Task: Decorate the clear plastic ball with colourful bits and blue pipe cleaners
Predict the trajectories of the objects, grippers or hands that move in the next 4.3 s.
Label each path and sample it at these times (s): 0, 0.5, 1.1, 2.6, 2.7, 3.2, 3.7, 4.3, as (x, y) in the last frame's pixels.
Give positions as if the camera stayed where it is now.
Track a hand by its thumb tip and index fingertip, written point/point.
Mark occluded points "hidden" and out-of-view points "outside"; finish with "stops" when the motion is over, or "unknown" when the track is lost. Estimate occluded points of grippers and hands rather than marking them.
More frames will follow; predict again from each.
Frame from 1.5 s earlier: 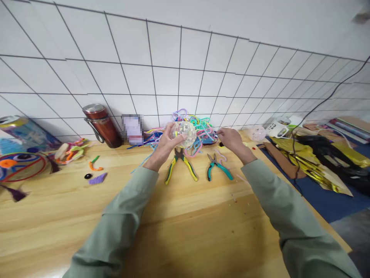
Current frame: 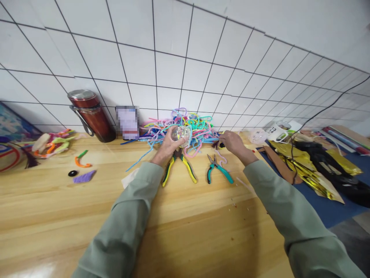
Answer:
clear plastic ball: (182, 137) (181, 136) (181, 148) (178, 234) stops
light blue pipe cleaner: (205, 141) (232, 139) outside (225, 209) (228, 207) (226, 204) (233, 200) (237, 206)
left hand: (186, 139)/(179, 127) (186, 139)/(179, 127) (190, 153)/(180, 135) (187, 252)/(179, 217) (187, 252)/(179, 217) (188, 253)/(180, 219) (188, 253)/(181, 221) (188, 253)/(181, 222)
right hand: (221, 138)/(220, 142) (275, 136)/(269, 139) (320, 225)/(306, 222) (188, 228)/(189, 227) (188, 227)/(190, 227) (187, 230)/(190, 228) (190, 231)/(190, 231) (189, 232)/(189, 234)

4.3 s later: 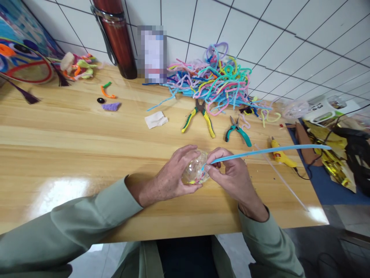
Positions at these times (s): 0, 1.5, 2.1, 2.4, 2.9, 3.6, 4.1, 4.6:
light blue pipe cleaner: (267, 151) (276, 146) (239, 141) (228, 143) (232, 145) (232, 148) (224, 149) (221, 146)
left hand: (200, 182)/(203, 155) (201, 182)/(203, 156) (200, 183)/(202, 156) (199, 182)/(202, 156) (197, 184)/(203, 157) (197, 177)/(195, 160) (191, 180)/(201, 164) (188, 184)/(202, 165)
right hand: (207, 166)/(207, 166) (206, 168)/(205, 167) (203, 167)/(209, 144) (201, 168)/(208, 144) (199, 171)/(206, 145) (202, 164)/(201, 157) (204, 163)/(206, 161) (203, 162)/(202, 157)

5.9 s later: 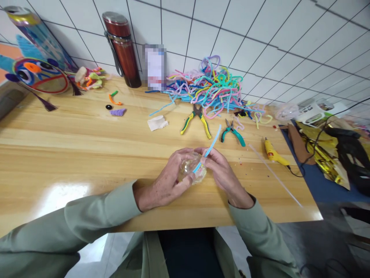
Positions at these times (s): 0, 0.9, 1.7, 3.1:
left hand: (193, 175)/(198, 160) (198, 173)/(195, 154) (198, 173)/(193, 151) (195, 173)/(193, 155)
right hand: (200, 159)/(198, 153) (201, 157)/(198, 153) (200, 158)/(199, 153) (198, 163)/(198, 161)

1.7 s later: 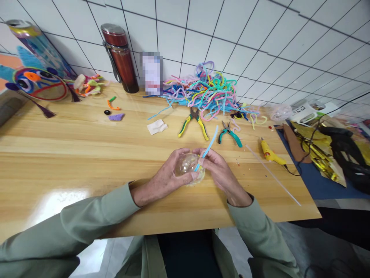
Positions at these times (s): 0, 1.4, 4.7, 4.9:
clear plastic ball: (190, 168) (189, 170) (190, 153) (190, 153)
light blue pipe cleaner: (209, 148) (210, 148) (211, 125) (213, 128)
yellow hot glue gun: (271, 154) (271, 154) hidden (226, 161)
left hand: (196, 174)/(191, 153) (193, 175)/(190, 157) (194, 163)/(192, 140) (195, 164)/(193, 140)
right hand: (197, 160)/(196, 155) (195, 165)/(196, 163) unknown

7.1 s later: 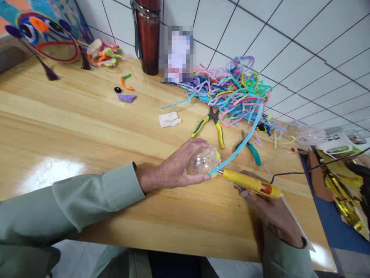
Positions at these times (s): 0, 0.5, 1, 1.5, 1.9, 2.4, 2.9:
light blue pipe cleaner: (246, 141) (246, 141) (244, 141) (243, 143) (245, 142) (249, 141) (233, 150)
left hand: (208, 179)/(214, 148) (207, 179)/(214, 148) (207, 179)/(213, 148) (207, 178)/(214, 148) (207, 178)/(214, 148) (205, 176)/(211, 148) (203, 172)/(209, 147)

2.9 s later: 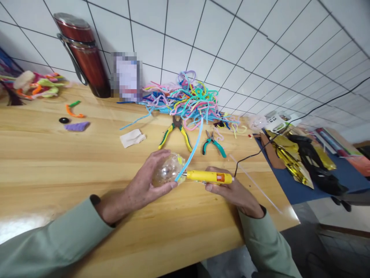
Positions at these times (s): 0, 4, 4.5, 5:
light blue pipe cleaner: (194, 152) (201, 150) stops
yellow hot glue gun: (209, 178) (230, 139) stops
bunch of colourful pipe cleaners: (184, 100) (242, 30) (201, 57) (188, 83)
right hand: (205, 187)/(207, 187) (229, 66)/(226, 72) (207, 73)/(207, 72) (199, 95)/(204, 73)

